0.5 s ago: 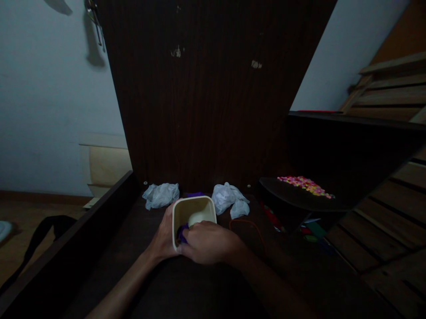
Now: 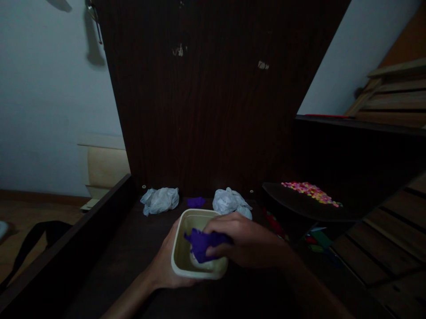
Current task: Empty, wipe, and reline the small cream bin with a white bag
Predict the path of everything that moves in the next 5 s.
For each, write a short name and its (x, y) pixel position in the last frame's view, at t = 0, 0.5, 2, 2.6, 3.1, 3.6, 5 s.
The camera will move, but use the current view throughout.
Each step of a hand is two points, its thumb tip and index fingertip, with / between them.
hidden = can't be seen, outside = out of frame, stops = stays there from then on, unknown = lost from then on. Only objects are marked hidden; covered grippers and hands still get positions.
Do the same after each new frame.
small cream bin: (198, 245) (212, 260) (214, 255) (215, 258) (212, 255) (205, 238) (204, 241)
purple wiping cloth: (206, 245) (204, 197) (189, 205) (190, 202) stops
left hand: (201, 278)/(190, 218) outside/(201, 230) outside/(203, 229) outside/(202, 229) (208, 305)/(201, 225) (209, 273)/(192, 212) (139, 174)/(139, 181)
right hand: (207, 250)/(204, 247) (200, 192)/(204, 194) (191, 204)/(191, 201) (190, 212)/(184, 207) (195, 206)/(190, 203) (233, 240)/(216, 203) (236, 209)/(231, 202)

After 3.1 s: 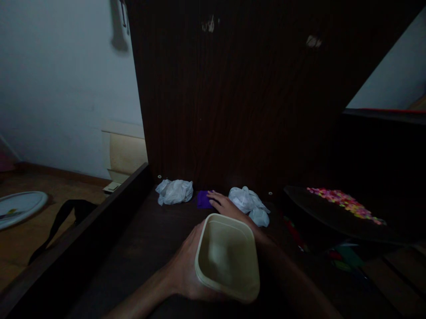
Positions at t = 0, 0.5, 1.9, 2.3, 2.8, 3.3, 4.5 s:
small cream bin: (227, 257) (221, 239) (221, 243) stops
white plastic bag: (174, 191) (174, 191) (171, 186) (172, 174) (183, 183) (190, 181) (196, 183)
left hand: (221, 308)/(217, 223) (225, 276)/(208, 209) (156, 164)/(156, 170) (167, 153)/(165, 164) (167, 150)/(164, 159) (184, 149)/(175, 158) (153, 171)/(151, 164)
right hand: (209, 201)/(204, 198) (254, 247)/(234, 202) (257, 212)/(252, 204) (203, 188)/(198, 179) (212, 173)/(210, 174) (191, 182)/(198, 180) (242, 163)/(242, 167)

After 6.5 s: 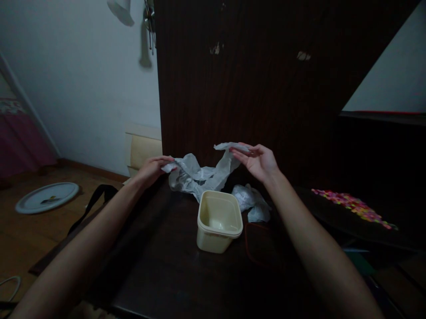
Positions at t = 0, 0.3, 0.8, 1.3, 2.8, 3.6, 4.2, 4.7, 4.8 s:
white plastic bag: (205, 175) (206, 172) (204, 176) (185, 168) (175, 169) (196, 163) (210, 152) stops
left hand: (169, 164)/(172, 161) (177, 151)/(179, 148) (202, 163)/(207, 153) (185, 130)/(177, 138) (142, 128)/(141, 130) (151, 139)/(156, 141) (152, 128)/(167, 120) (142, 105)/(161, 89) (139, 98)/(156, 81)
right hand: (247, 151)/(241, 145) (230, 155)/(229, 144) (208, 159)/(202, 156) (210, 174)/(199, 165) (214, 177)/(213, 175) (248, 144)/(253, 144) (267, 132)/(267, 135) (272, 154)/(274, 162) (277, 155)/(282, 160)

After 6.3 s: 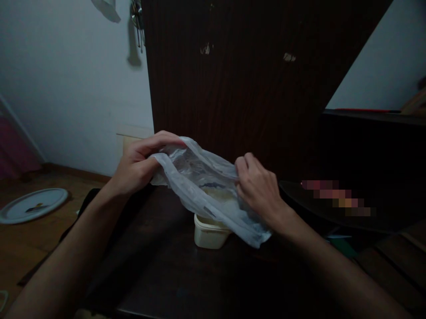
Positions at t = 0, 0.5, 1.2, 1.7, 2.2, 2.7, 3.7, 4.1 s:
white plastic bag: (210, 189) (206, 181) (199, 200) (198, 203) (201, 204) (201, 198) (206, 206) (204, 206)
left hand: (171, 159)/(187, 147) (179, 154)/(187, 132) (171, 157)/(181, 145) (170, 177)/(179, 167) (172, 178)/(180, 168) (188, 166)/(186, 146) (173, 196)/(189, 183) (183, 212)/(196, 200)
right hand: (240, 175)/(233, 176) (211, 206)/(205, 190) (211, 214)/(216, 221) unknown

